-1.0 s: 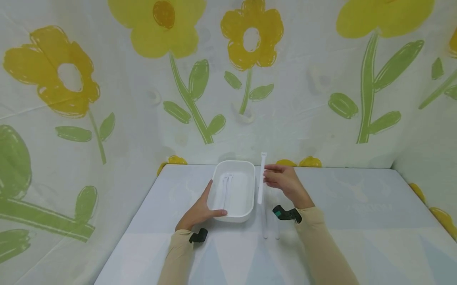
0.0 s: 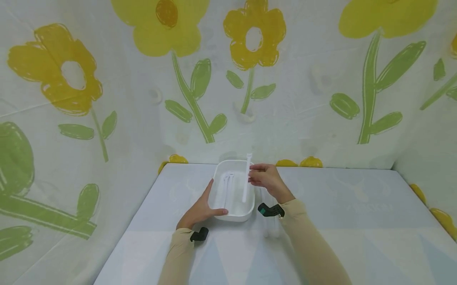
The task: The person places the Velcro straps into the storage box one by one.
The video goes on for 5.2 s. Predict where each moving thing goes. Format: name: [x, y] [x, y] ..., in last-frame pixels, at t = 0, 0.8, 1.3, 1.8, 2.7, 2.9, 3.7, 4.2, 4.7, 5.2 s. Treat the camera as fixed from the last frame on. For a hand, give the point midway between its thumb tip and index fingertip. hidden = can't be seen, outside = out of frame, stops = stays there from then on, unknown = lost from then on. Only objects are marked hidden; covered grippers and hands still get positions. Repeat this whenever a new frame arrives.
white Velcro strap: [247, 178] [237, 181] [235, 182] [234, 184] [231, 185] [231, 185] [230, 186] [230, 188] stops
right hand: [248, 170] [238, 174] [237, 175] [236, 176] [234, 178] [233, 178] [232, 179] [232, 180] [231, 180] [237, 171]

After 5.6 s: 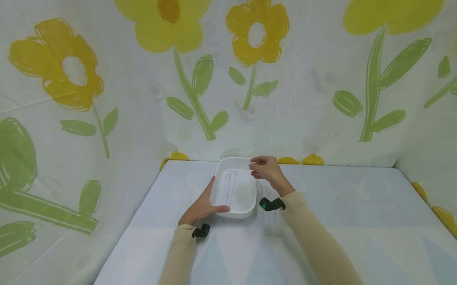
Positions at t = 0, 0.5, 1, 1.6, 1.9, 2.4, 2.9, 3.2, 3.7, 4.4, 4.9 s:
right hand: [249, 164] [266, 166] [275, 176] [281, 182] [282, 183] [281, 186] [279, 192] [278, 195] [275, 198] [274, 200] [279, 200]

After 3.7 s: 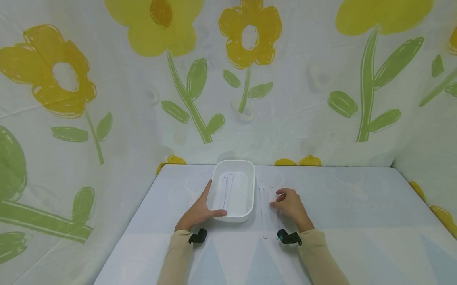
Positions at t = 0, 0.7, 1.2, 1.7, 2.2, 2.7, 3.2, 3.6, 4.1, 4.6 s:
white Velcro strap: [275, 212] [275, 212] [277, 212] [279, 211] [280, 211] [278, 210] [277, 207] [277, 205] [277, 202] [275, 200]
right hand: [273, 201] [272, 203] [277, 202] [279, 204] [280, 204] [279, 201] [277, 199] [277, 196] [276, 193] [275, 191]

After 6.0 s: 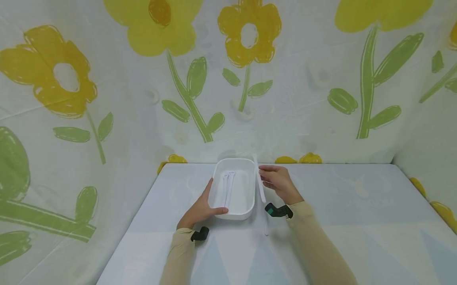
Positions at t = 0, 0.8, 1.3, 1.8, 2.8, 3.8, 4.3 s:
white Velcro strap: [259, 179] [247, 175] [238, 176] [234, 179] [231, 182] [233, 189] [233, 189]
right hand: [258, 169] [247, 167] [238, 170] [234, 171] [232, 174] [238, 166] [254, 166]

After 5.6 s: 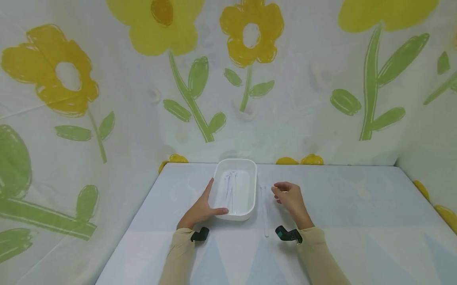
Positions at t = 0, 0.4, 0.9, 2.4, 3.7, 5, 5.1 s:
white Velcro strap: [265, 211] [265, 211] [265, 211] [271, 209] [273, 208] [273, 205] [273, 204]
right hand: [272, 188] [272, 193] [269, 199] [271, 204] [271, 205] [272, 195] [272, 193]

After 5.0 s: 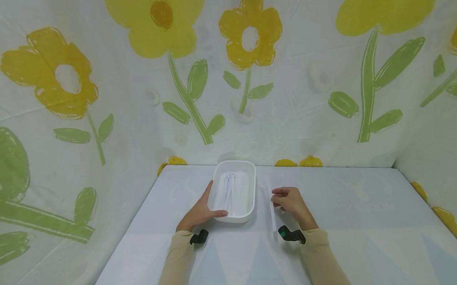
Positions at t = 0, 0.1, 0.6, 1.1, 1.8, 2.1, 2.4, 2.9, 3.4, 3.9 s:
white Velcro strap: [272, 207] [272, 206] [270, 201] [267, 198] [261, 190] [258, 188] [257, 185] [252, 181] [243, 177] [233, 177]
right hand: [271, 197] [271, 195] [270, 193] [267, 189] [261, 182] [260, 180] [257, 177] [252, 173] [244, 171] [233, 171]

